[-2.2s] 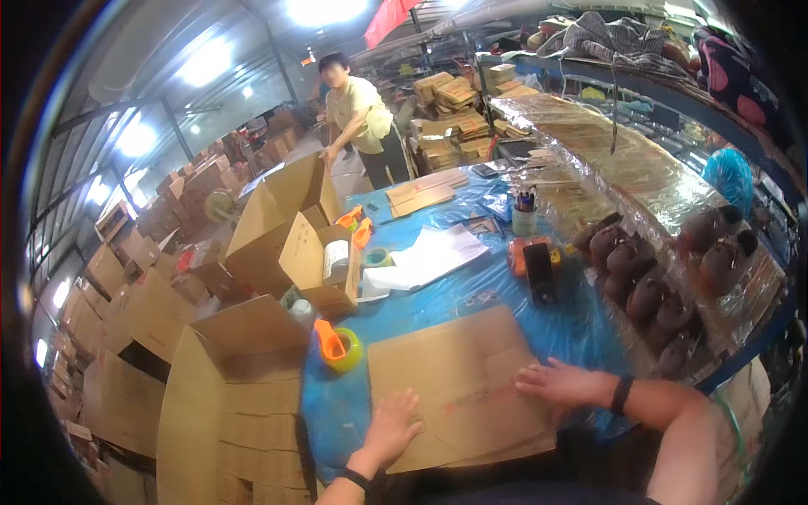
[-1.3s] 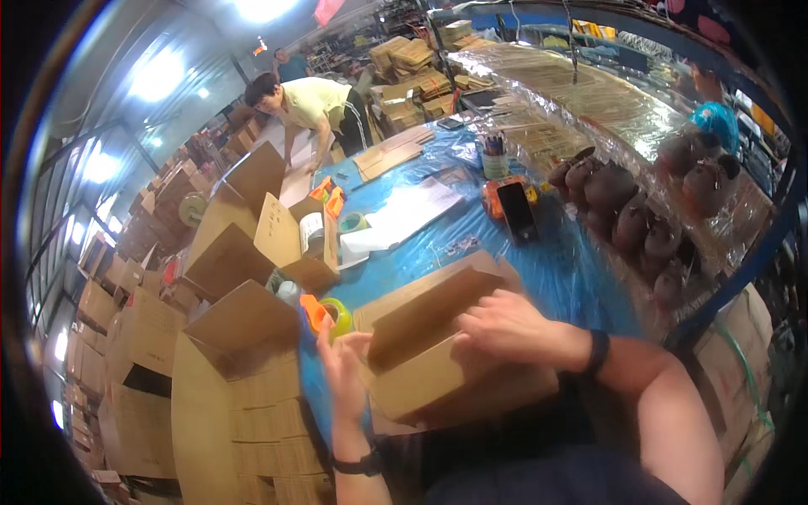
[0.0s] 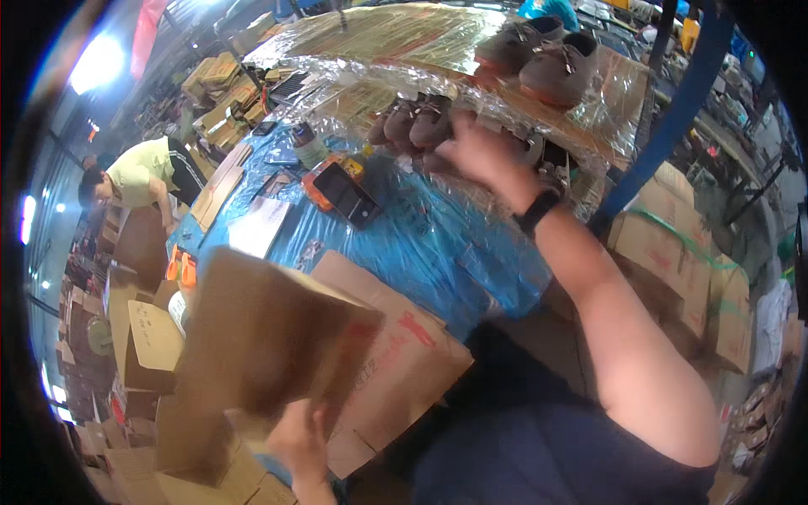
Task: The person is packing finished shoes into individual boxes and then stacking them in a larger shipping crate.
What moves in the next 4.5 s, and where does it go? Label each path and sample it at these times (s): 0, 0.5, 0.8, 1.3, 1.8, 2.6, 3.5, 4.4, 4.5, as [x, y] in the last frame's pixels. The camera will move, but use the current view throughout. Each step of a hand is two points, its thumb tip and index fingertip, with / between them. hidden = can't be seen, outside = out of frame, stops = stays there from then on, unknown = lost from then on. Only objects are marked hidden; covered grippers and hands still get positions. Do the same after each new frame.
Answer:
brown cardboard shoe box: [278, 353] [296, 365] [300, 363] [300, 363] [300, 363] [299, 379] [345, 367] [325, 391] [315, 408]
gray shoe with orange sole: [452, 158] [483, 220] [445, 292] [371, 335] [322, 337] [302, 391] hidden hidden hidden
gray shoe with orange sole: hidden [471, 171] [447, 211] [432, 274] [421, 277] [345, 385] hidden hidden hidden
left hand: [319, 412]/[307, 404] [362, 405]/[343, 387] [441, 385]/[430, 358] [364, 363]/[353, 337] [319, 389]/[298, 362] [306, 446]/[285, 426] [320, 420]/[330, 417] [336, 438]/[304, 426] [329, 460]/[302, 444]
right hand: [445, 153]/[458, 140] [509, 167]/[474, 155] [440, 217]/[422, 216] [461, 278]/[430, 280] [427, 269]/[386, 265] [325, 328]/[311, 311] [369, 294]/[351, 290] [356, 348]/[328, 321] [352, 374]/[317, 343]

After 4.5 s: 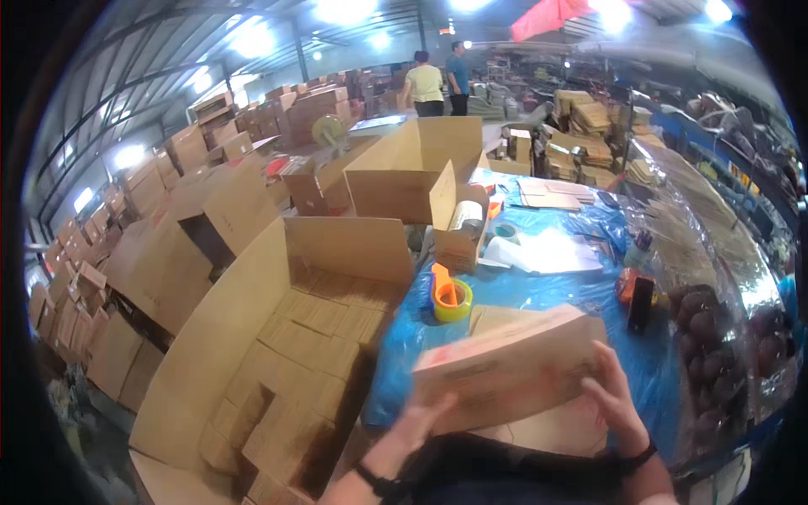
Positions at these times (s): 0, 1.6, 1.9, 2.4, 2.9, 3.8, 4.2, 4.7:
brown cardboard shoe box: [549, 427] [549, 427] [549, 427] [549, 371] [558, 384] [564, 372] [558, 377] [536, 287]
left hand: [448, 404]/[437, 376] [245, 446]/[239, 431] [483, 394]/[492, 366] [489, 397]/[496, 367] [453, 377]/[451, 356] [482, 369]/[459, 326] [504, 386]/[505, 371] [474, 358]/[466, 353]
right hand: [578, 381]/[579, 346] [557, 402]/[552, 375] [579, 395]/[576, 372] [589, 445]/[587, 396] [619, 398]/[616, 398] [600, 339]/[606, 324] [574, 362]/[572, 334] [606, 361]/[612, 353]

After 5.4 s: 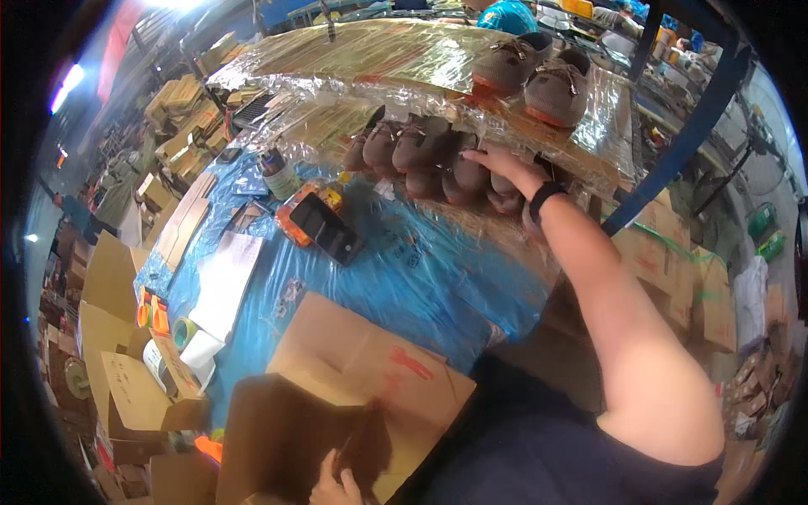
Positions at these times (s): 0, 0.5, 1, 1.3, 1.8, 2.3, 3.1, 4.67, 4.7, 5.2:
brown cardboard shoe box: [300, 444] [288, 430] [279, 388] [279, 388] [320, 410] [321, 399] [334, 410] hidden hidden hidden
brown cardboard shoe box: [379, 379] [379, 379] [379, 379] [379, 379] [379, 379] [379, 379] [379, 379] [347, 407] [345, 407] [348, 465]
gray shoe with orange sole: [465, 174] [452, 313] [289, 382] [312, 423] [328, 429] [328, 429] hidden hidden hidden hidden
gray shoe with orange sole: [505, 181] [445, 236] [452, 257] [413, 337] [361, 439] [361, 439] hidden hidden hidden hidden
left hand: [346, 469]/[333, 453] [381, 453]/[347, 424] [315, 463]/[277, 453] [351, 448]/[339, 435] [322, 496]/[305, 485] [293, 465]/[271, 459] [359, 486]/[330, 466] [338, 496]/[302, 486] [342, 477]/[307, 466] [279, 497]/[246, 473]
right hand: [467, 153]/[472, 141] [463, 239]/[446, 225] [489, 225]/[455, 227] [313, 368]/[295, 367] [339, 384]/[313, 364] [318, 352]/[297, 333] [384, 380]/[354, 385] [461, 334]/[390, 337] [466, 336]/[392, 344] [386, 382]/[365, 372]

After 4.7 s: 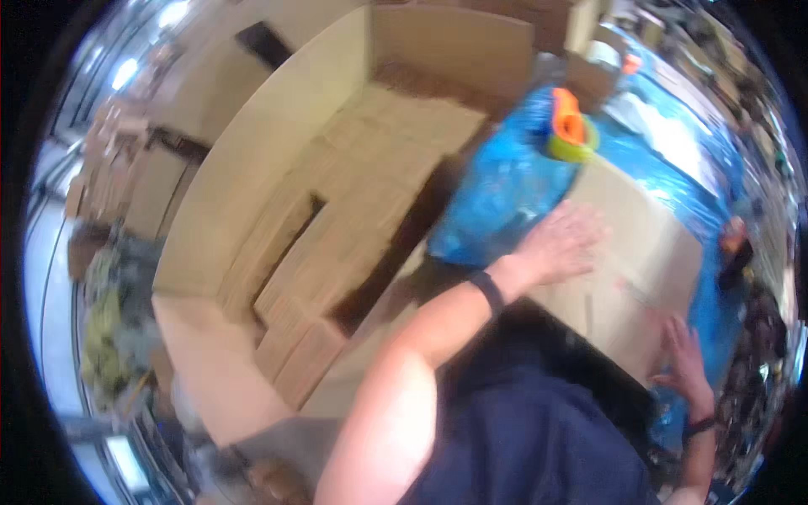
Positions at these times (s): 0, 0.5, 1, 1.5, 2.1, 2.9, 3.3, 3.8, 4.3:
brown cardboard shoe box: [619, 271] [676, 305] [670, 271] [659, 265] [681, 283] [630, 233] [655, 233] stops
gray shoe with orange sole: hidden [776, 319] [776, 319] [776, 319] [776, 319] [758, 322] [717, 376] [681, 350] [676, 257]
gray shoe with orange sole: hidden [775, 350] [775, 350] [775, 350] [775, 350] [752, 354] [756, 370] [728, 357] [747, 344]
left hand: [580, 265]/[593, 229] [621, 210]/[615, 169] [601, 190]/[607, 195] [591, 210]/[603, 182] [620, 234]/[622, 225] [596, 286]/[597, 271] [676, 366]/[677, 335] [683, 366]/[686, 336] [664, 254]/[668, 245]
right hand: [659, 385]/[672, 325] [696, 334]/[706, 319] [661, 287]/[665, 286] [699, 276]/[715, 248] [696, 311]/[711, 297] [770, 323]/[768, 333] [695, 390]/[698, 373] [619, 437]/[629, 423] [711, 311]/[726, 299]

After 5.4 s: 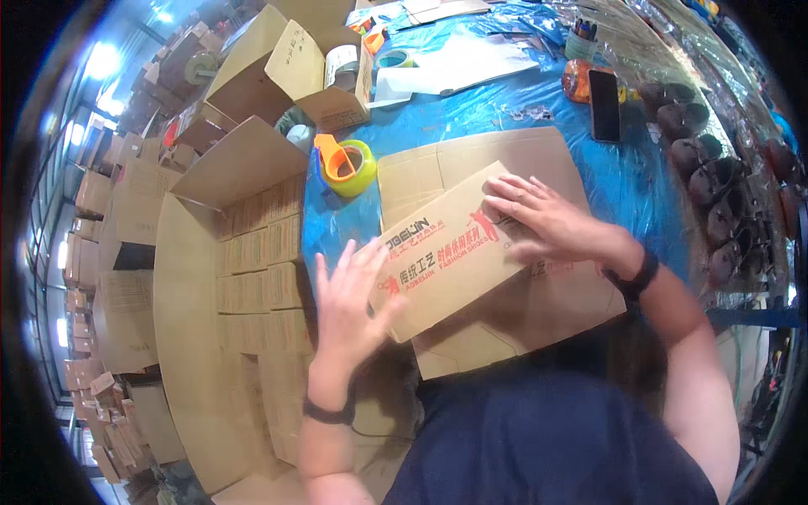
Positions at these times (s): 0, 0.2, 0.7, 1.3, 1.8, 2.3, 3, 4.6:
brown cardboard shoe box: [442, 252] [450, 239] [445, 244] [276, 410] [282, 434] [298, 413] hidden hidden
brown cardboard shoe box: [505, 297] [505, 297] [505, 297] [505, 297] [505, 297] [505, 297] [496, 245] [501, 256]
left hand: [403, 309]/[385, 261] [423, 308]/[403, 234] [379, 297]/[354, 268] [266, 448]/[210, 423] [261, 445]/[227, 417] [351, 403]/[330, 396] [429, 297]/[427, 262] [439, 262]/[423, 188]
right hand: [521, 251]/[495, 195] [509, 258]/[477, 205] [504, 292]/[476, 247] [453, 330]/[426, 297] [468, 377]/[445, 367] [562, 284]/[541, 262] [601, 291]/[591, 266] [549, 209]/[550, 172]

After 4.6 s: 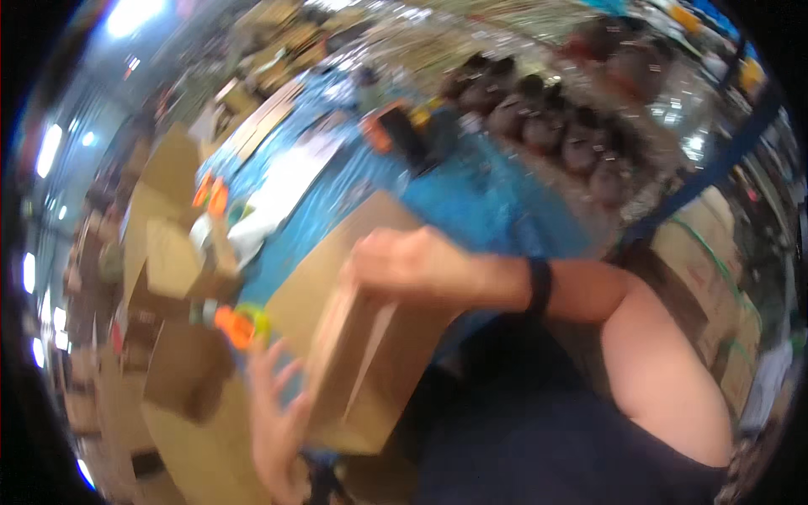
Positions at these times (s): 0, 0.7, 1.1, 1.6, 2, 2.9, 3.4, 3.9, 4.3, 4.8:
brown cardboard shoe box: [366, 353] [335, 303] [328, 320] [328, 320] [328, 320] [384, 339] [381, 342] [373, 343] [375, 337] [373, 319]
gray shoe with orange sole: [511, 111] [509, 118] [479, 270] [373, 298] [334, 383] hidden hidden hidden hidden hidden
gray shoe with orange sole: [545, 124] [541, 145] [494, 178] [411, 152] [397, 345] hidden hidden hidden hidden hidden
left hand: [327, 383]/[284, 337] [369, 383]/[352, 361] [456, 340]/[436, 293] [369, 307]/[365, 299] [311, 402]/[296, 383] [393, 380]/[348, 349] [389, 405]/[380, 382] [443, 380]/[410, 358] [441, 377]/[409, 362] [360, 383]/[319, 367]
right hand: [383, 291]/[360, 264] [503, 129]/[510, 120] [495, 224]/[509, 199] [417, 163]/[404, 137] [398, 287]/[385, 273] [444, 307]/[393, 279] [464, 300]/[434, 279] [430, 320]/[392, 317] [433, 321]/[381, 316] [415, 320]/[375, 316]

